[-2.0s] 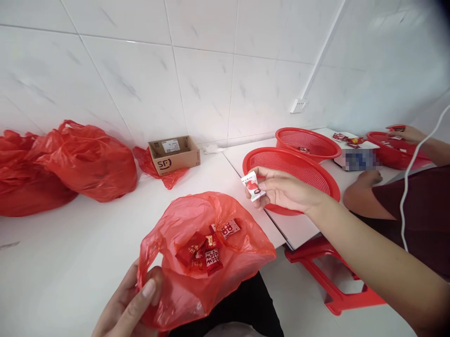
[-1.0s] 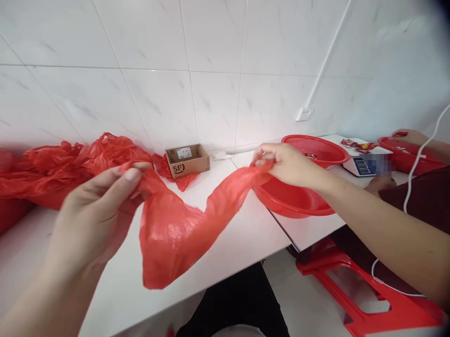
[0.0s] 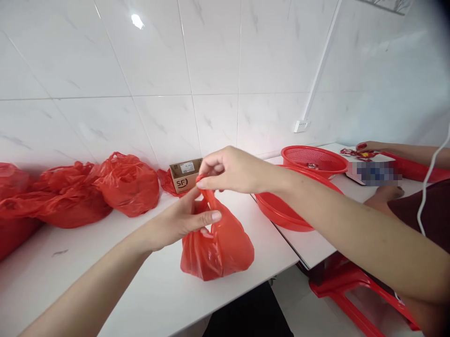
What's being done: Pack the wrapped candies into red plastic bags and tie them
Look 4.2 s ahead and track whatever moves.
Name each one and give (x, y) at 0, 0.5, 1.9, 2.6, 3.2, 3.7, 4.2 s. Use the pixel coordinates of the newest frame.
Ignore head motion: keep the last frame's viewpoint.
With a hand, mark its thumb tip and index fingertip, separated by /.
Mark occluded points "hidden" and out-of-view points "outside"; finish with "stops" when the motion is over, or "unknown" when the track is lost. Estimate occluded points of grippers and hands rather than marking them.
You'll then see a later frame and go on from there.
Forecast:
small red plastic bag: (216, 242) (205, 234) (208, 237) (215, 241) (217, 245) (217, 243) (208, 232)
left hand: (220, 213)/(215, 207) (196, 184)/(203, 196) (166, 227)/(170, 231) (202, 218)/(201, 223) (199, 225)/(205, 226) (213, 225)/(208, 226) unknown
right hand: (201, 186)/(202, 188) (213, 187)/(210, 183) (238, 218)/(238, 228) (227, 215)/(226, 221) (228, 217)/(224, 217) (223, 219)/(222, 222) (234, 210)/(238, 216)

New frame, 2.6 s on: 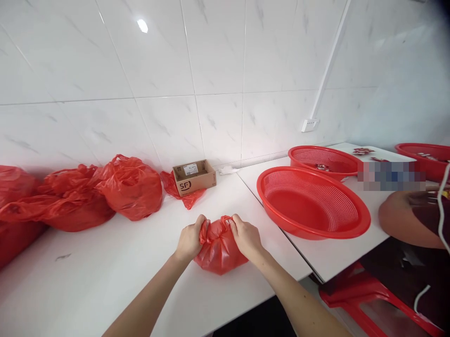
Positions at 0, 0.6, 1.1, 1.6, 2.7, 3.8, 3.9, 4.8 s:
small red plastic bag: (219, 249) (221, 254) (221, 250) (212, 238) (101, 238) hidden hidden hidden
left hand: (206, 223)/(205, 228) (203, 231)/(209, 232) (218, 230)/(213, 231) unknown
right hand: (232, 221)/(232, 226) (233, 223)/(229, 222) (228, 224)/(227, 227) (239, 215)/(244, 221) (243, 213)/(243, 211) (236, 221)/(236, 219) stops

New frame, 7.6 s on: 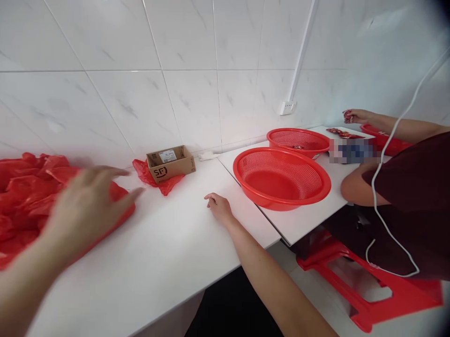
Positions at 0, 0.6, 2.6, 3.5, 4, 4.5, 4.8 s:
red plastic colander basket: (298, 142) (298, 142) (127, 164) (218, 176) stops
small red plastic bag: hidden hidden hidden hidden (8, 178) outside (2, 127)
left hand: (141, 191)/(133, 176) (217, 199)/(221, 193) (195, 190)/(195, 185) (200, 191)/(203, 191) (9, 184)/(19, 180) outside outside
right hand: (211, 201)/(204, 200) (301, 201)/(308, 186) (217, 190)/(223, 180) (230, 229)/(227, 226) (213, 205)/(217, 196) (213, 210)/(214, 209) (212, 210)/(214, 210)

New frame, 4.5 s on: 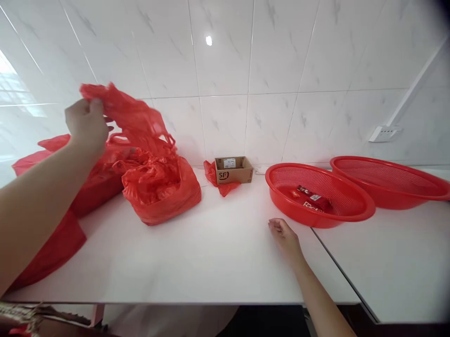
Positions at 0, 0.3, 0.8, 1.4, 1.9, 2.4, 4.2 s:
small red plastic bag: (134, 120) (169, 128) (255, 238) (247, 228) (271, 250) (251, 227) (273, 303)
left hand: (98, 101)/(111, 106) (137, 119)/(145, 121) (241, 197)/(242, 206) (225, 201)/(223, 201) (267, 240)/(265, 221) (223, 224)/(224, 203) (220, 260)/(226, 236)
right hand: (269, 224)/(268, 224) (269, 225)/(268, 225) (260, 232)/(258, 230) (286, 217)/(282, 221) (285, 217)/(282, 223) (294, 216)/(293, 218) (316, 234)/(306, 224)

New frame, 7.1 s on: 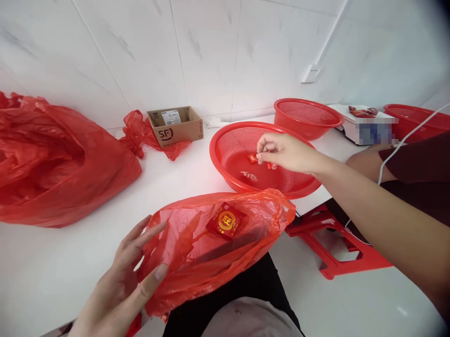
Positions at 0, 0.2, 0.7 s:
right hand: (258, 159)/(256, 158) (245, 166)/(244, 163) (248, 176)/(247, 175)

